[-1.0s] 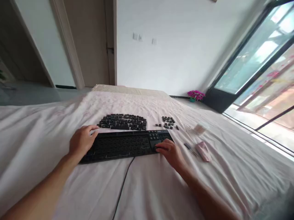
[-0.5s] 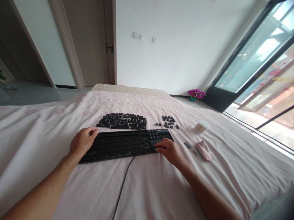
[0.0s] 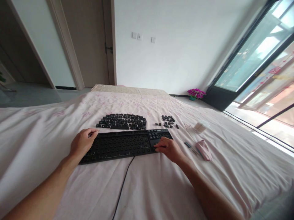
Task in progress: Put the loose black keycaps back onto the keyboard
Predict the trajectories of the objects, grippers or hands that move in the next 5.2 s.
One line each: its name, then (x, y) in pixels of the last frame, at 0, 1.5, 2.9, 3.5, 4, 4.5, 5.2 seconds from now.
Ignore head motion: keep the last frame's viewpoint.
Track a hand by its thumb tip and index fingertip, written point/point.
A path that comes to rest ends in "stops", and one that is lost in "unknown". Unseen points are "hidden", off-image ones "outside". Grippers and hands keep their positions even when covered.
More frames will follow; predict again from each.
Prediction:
black keycap: (156, 124) (156, 124) (157, 144) (157, 147) (154, 148) stops
right hand: (156, 149)/(154, 148) (165, 134)/(161, 133) (160, 145)/(157, 144) (159, 148)/(157, 148) (163, 150)/(160, 152) (167, 156)/(157, 148) (166, 125)/(164, 123)

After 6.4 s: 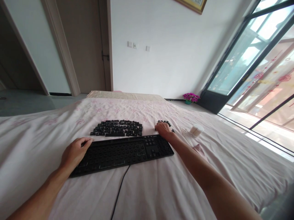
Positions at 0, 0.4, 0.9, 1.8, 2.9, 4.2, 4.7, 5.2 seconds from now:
black keycap: (156, 129) (155, 128) (157, 152) (156, 154) stops
right hand: (158, 129)/(157, 130) (156, 129)/(156, 129) (160, 154)/(157, 154) (159, 154)/(158, 156) (170, 145)/(166, 138) (164, 120)/(161, 120) (160, 120)/(160, 120) (158, 119)/(160, 117)

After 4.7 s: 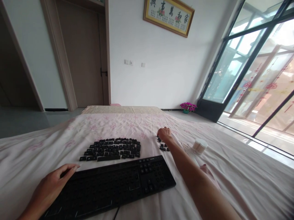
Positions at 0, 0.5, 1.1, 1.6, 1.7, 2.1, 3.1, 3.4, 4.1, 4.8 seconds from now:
black keycap: (158, 136) (158, 135) (152, 136) (152, 159) (152, 159) (153, 162) stops
right hand: (159, 135)/(159, 135) (157, 135)/(158, 132) (153, 137)/(152, 137) (154, 159)/(151, 159) (153, 161)/(151, 160) (153, 164)/(152, 164) (157, 166)/(155, 168) (158, 170)/(152, 168) (164, 136)/(162, 135) (161, 134)/(162, 132)

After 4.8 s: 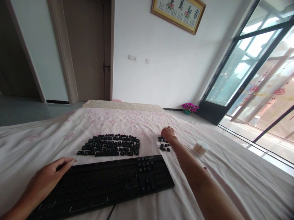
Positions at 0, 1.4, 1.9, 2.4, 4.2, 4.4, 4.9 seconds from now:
black keycap: (163, 134) (156, 160) stops
black keycap: hidden hidden hidden hidden (165, 135) (165, 135) (159, 152)
right hand: (161, 134)/(163, 132) (157, 161)/(155, 160) (155, 163)/(153, 163) (162, 168)/(152, 163) (165, 135)/(165, 135) (164, 136)/(165, 135) (160, 152)/(159, 151)

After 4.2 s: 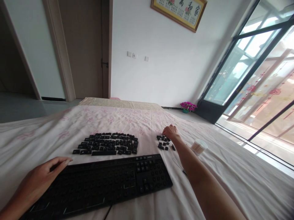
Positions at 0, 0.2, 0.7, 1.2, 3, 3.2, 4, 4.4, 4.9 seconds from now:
black keycap: (164, 133) (163, 134) (158, 151) (157, 159) stops
black keycap: hidden hidden (166, 137) (166, 137) (166, 135) (166, 134) (160, 150) (161, 157) (160, 159)
right hand: (163, 134)/(164, 133) (163, 134)/(163, 134) (159, 151)/(157, 150) (158, 162)/(157, 161) (167, 135)/(167, 134) (166, 134)/(167, 133) (160, 151)/(159, 148) (162, 161)/(161, 160) (162, 161)/(160, 163)

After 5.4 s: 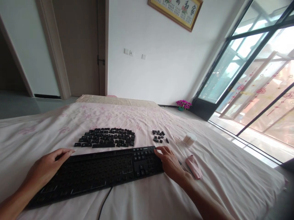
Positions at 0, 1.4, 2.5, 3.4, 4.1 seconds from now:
black keycap: (154, 131) (154, 131) (153, 131) (146, 155) (145, 156)
right hand: (166, 161)/(153, 152) (155, 129)/(153, 129) (153, 131)/(153, 130) (148, 156)/(146, 155) (149, 158)/(145, 157)

